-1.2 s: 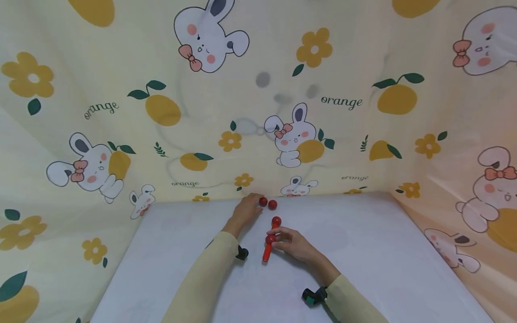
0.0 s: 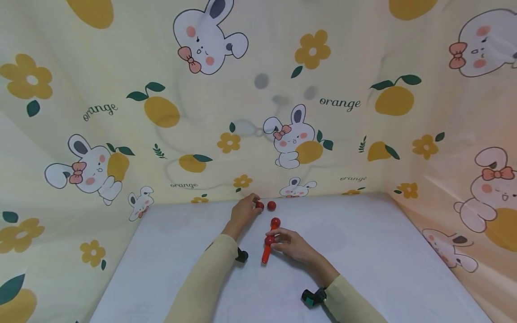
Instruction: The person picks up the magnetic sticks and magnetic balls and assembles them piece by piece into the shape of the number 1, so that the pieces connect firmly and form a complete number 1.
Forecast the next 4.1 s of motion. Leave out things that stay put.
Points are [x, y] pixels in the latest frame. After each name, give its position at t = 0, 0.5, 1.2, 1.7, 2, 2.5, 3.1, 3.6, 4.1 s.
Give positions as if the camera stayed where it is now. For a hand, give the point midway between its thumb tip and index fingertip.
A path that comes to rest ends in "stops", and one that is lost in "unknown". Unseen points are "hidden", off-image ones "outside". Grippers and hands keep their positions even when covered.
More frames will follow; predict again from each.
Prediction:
red magnetic ball: [260, 206] [257, 206] [257, 212] [254, 223] [254, 230] [252, 241] [253, 251] [254, 258] [257, 262]
left hand: [265, 204] [263, 205] [262, 211] [260, 220] [260, 228] [257, 240] [258, 250] [259, 258] [262, 262]

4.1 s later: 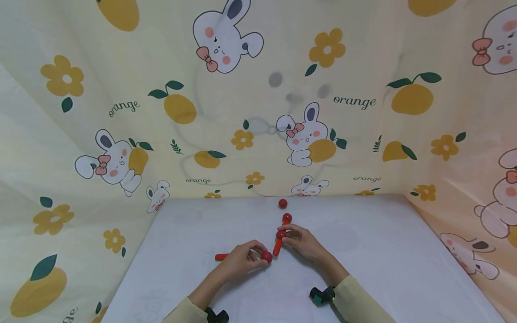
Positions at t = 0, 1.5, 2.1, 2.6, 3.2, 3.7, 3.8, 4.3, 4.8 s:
left hand: [272, 258] [278, 259] [278, 258] [277, 258] [273, 257] [261, 253] [258, 252] [243, 248] [234, 255]

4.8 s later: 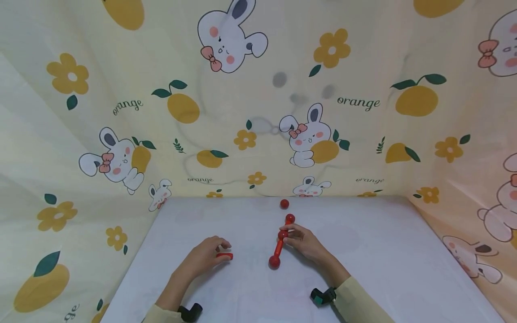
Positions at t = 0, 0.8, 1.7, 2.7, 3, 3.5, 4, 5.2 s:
red magnetic stick: [225, 256] [224, 256] [230, 255] [248, 261] [254, 262] [257, 264] [261, 265] [266, 271]
left hand: [235, 254] [232, 257] [236, 258] [255, 265] [260, 266] [264, 267] [268, 268] [271, 275]

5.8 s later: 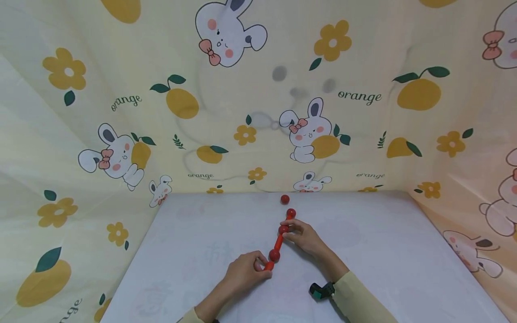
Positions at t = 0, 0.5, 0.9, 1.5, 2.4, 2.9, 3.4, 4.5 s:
left hand: [274, 270] [274, 268] [274, 268] [274, 268] [273, 265] [272, 265] [269, 258] [271, 229]

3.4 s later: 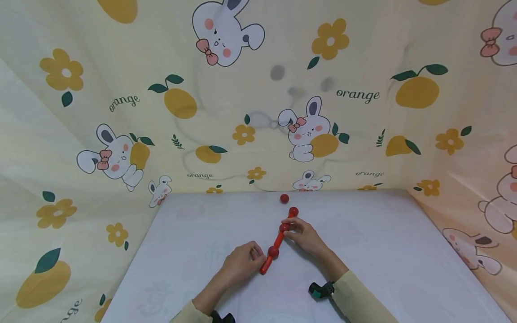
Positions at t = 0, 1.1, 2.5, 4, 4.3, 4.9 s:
left hand: [268, 257] [271, 229] [282, 205] [289, 200] stops

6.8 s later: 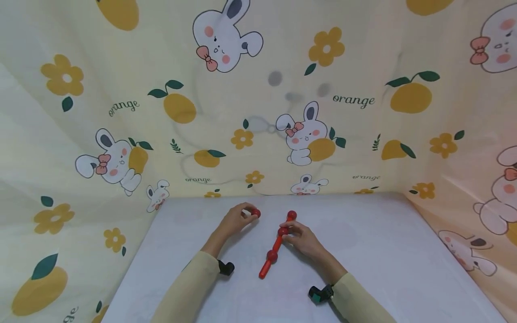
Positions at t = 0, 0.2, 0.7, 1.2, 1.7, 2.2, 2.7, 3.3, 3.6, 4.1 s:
red magnetic ball: [256, 214] [254, 214] [251, 217] [243, 222] [240, 230] [240, 242] [239, 253] [240, 262] [242, 265] [245, 266]
left hand: [262, 213] [261, 214] [257, 218] [249, 222] [246, 230] [245, 242] [246, 254] [246, 262] [248, 264] [250, 266]
right hand: [286, 231] [286, 231] [286, 231] [287, 232] [290, 234] [294, 233] [282, 241] [270, 254] [267, 258] [266, 262]

